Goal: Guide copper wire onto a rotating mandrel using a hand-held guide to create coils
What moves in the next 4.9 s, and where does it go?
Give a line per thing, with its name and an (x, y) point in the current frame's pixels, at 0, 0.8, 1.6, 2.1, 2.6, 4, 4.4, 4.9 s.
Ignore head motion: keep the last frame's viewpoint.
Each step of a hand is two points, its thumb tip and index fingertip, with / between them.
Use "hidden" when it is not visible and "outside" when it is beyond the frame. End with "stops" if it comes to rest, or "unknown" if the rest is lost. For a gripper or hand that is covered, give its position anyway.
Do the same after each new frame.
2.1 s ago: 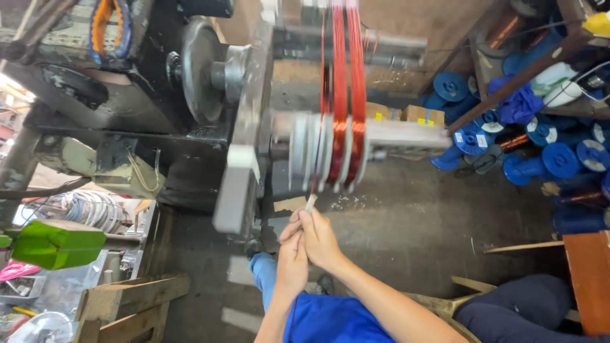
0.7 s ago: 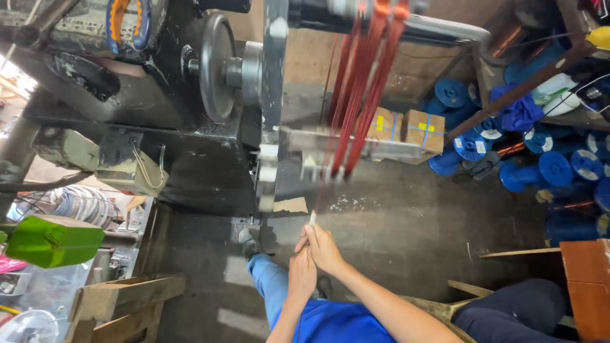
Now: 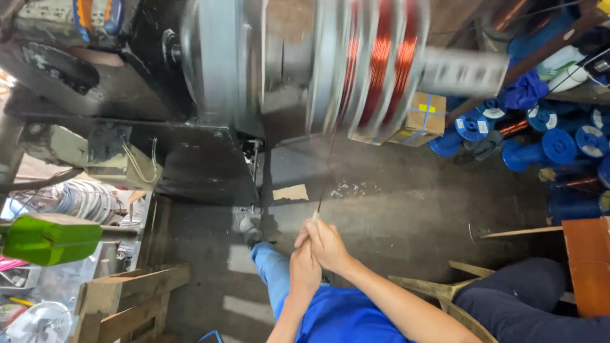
small white wire guide tube: (315, 217) (309, 223) (311, 209) (314, 207) (316, 202) (311, 211) (310, 209) (309, 227)
copper wire strand: (326, 176) (314, 200) (316, 179) (319, 178) (321, 172) (311, 195) (321, 172) (323, 180)
left hand: (315, 244)/(318, 236) (316, 248)/(306, 229) (315, 241)/(311, 232) (315, 238)/(311, 233) (316, 235)/(313, 231) (314, 240)/(305, 219) (315, 241)/(309, 231) (314, 253)/(309, 242)
right hand: (309, 224)/(302, 233) (304, 227)/(301, 238) (307, 216)/(299, 227) (309, 214)/(302, 226) (309, 211)/(302, 220) (306, 217)/(301, 228) (306, 217)/(298, 231) (304, 232)/(298, 245)

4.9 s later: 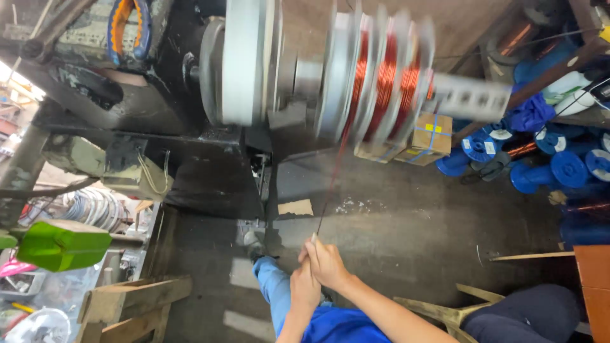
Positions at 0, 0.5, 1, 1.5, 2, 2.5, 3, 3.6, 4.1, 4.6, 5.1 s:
small white wire guide tube: (314, 238) (314, 245) (316, 238) (316, 229) (314, 218) (318, 211) (318, 217) (317, 219) (315, 218) (311, 229) (311, 215)
copper wire strand: (329, 192) (326, 214) (322, 215) (318, 209) (319, 194) (324, 183) (330, 176) (329, 176) (327, 189) (315, 211) (314, 203)
left hand: (318, 265)/(313, 254) (317, 269)/(313, 252) (319, 263)/(311, 242) (319, 259)/(311, 236) (317, 248)/(313, 235) (318, 242)/(308, 219) (320, 247)/(315, 234) (318, 248)/(314, 234) (318, 245)/(313, 237) (318, 253)/(307, 231) (314, 242)/(310, 229)
right hand: (309, 243)/(302, 256) (309, 250)/(306, 256) (310, 244)/(309, 250) (312, 235)/(306, 250) (310, 225)/(304, 234) (314, 217)/(303, 235) (313, 224)/(305, 238) (312, 226)/(307, 237) (310, 224)/(305, 232) (308, 234)/(305, 241) (306, 220)/(302, 229)

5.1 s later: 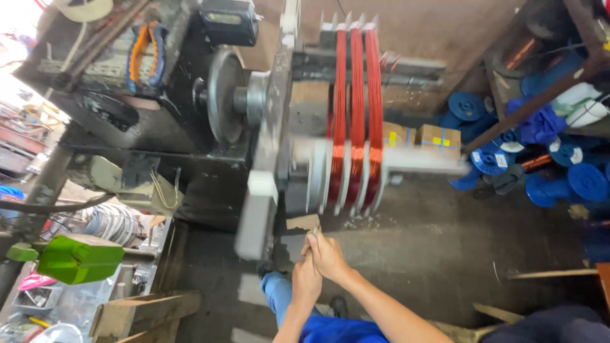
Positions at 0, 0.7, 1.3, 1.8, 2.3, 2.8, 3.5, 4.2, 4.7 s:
copper wire strand: (318, 219) (331, 193) (333, 192) (331, 199) (331, 205) (325, 220) (335, 200) (333, 211) (326, 205)
right hand: (310, 236)/(307, 245) (316, 236)/(308, 248) (319, 236)/(311, 248) (315, 246)/(311, 248) (317, 241)/(308, 253) (316, 244)/(311, 247) (320, 237)/(313, 244) (318, 241)/(314, 242) (316, 228)/(311, 234)

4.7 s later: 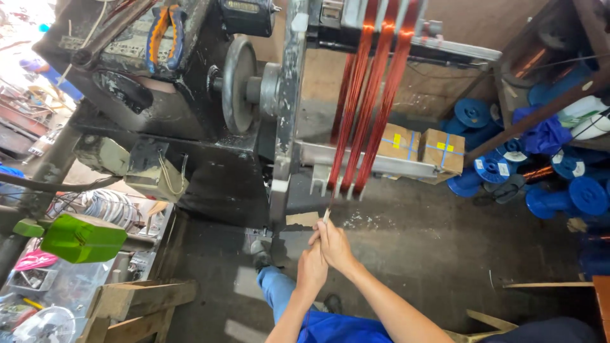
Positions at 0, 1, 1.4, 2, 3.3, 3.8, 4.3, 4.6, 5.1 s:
small white wire guide tube: (326, 216) (323, 237) (326, 215) (328, 215) (321, 233) (324, 213) (329, 220) (327, 210) (327, 221)
copper wire strand: (331, 200) (327, 218) (332, 188) (339, 179) (326, 213) (328, 195) (338, 189) (333, 186) (336, 194)
left hand: (328, 248)/(324, 239) (327, 264)/(319, 245) (325, 246)/(322, 231) (329, 246)/(324, 227) (324, 258)/(320, 250) (323, 244)/(323, 231) (327, 248)/(327, 236) (326, 238)/(327, 230) (326, 246)/(327, 237)
right hand: (320, 223)/(314, 228) (319, 244)/(316, 249) (319, 224)/(314, 229) (321, 224)/(316, 229) (318, 240)/(314, 243) (319, 222)/(314, 228) (322, 227)/(316, 232) (320, 217)/(316, 225) (320, 227)/(313, 234)

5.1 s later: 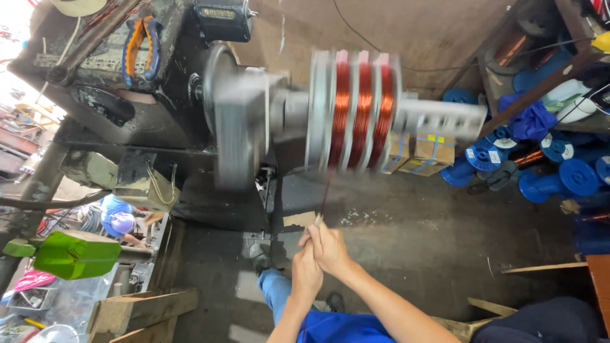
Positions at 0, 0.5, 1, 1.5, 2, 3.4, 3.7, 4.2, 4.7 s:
small white wire guide tube: (318, 221) (316, 225) (323, 204) (316, 232) (323, 215) (315, 228) (316, 235) (315, 237) (317, 219)
copper wire strand: (326, 193) (319, 211) (326, 186) (317, 214) (329, 189) (318, 206) (325, 207) (317, 216) (320, 199)
left hand: (320, 246)/(320, 237) (319, 252)/(313, 234) (323, 233)/(322, 217) (320, 260)/(315, 240) (323, 247)/(320, 229) (319, 257)/(317, 239) (322, 262)/(311, 240) (321, 263)/(312, 244) (319, 250)/(314, 228)
right hand: (312, 228)/(306, 235) (310, 231)/(307, 240) (316, 211)/(311, 217) (310, 240)/(306, 246) (314, 223)/(308, 231) (309, 236)/(306, 245) (311, 243)/(307, 251) (309, 244)/(306, 251) (310, 227)/(305, 237)

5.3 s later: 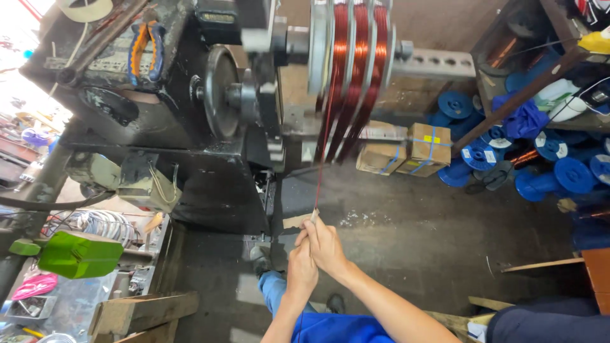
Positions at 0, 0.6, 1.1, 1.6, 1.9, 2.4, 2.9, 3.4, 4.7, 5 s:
small white wire guide tube: (315, 216) (314, 227) (315, 223) (320, 198) (305, 215) (283, 227) (303, 253) (301, 266) (299, 234) (298, 225)
copper wire strand: (319, 184) (316, 208) (320, 194) (324, 160) (315, 167) (296, 168) (325, 168) (307, 180) (309, 176) (307, 184)
left hand: (316, 245)/(315, 231) (317, 256)/(315, 240) (316, 252)/(315, 238) (321, 231)/(322, 223) (295, 265)/(298, 270) (286, 239)/(297, 236) outside (293, 251)/(285, 232) (302, 258)/(308, 264) (301, 253)/(307, 257)
right hand: (307, 222)/(301, 227) (308, 235)/(303, 241) (308, 230)/(303, 236) (312, 207)/(306, 214) (291, 233)/(282, 249) (282, 211)/(270, 205) (303, 215)/(293, 214) (295, 229)/(288, 230) (297, 245)/(285, 248) (293, 237)/(282, 240)

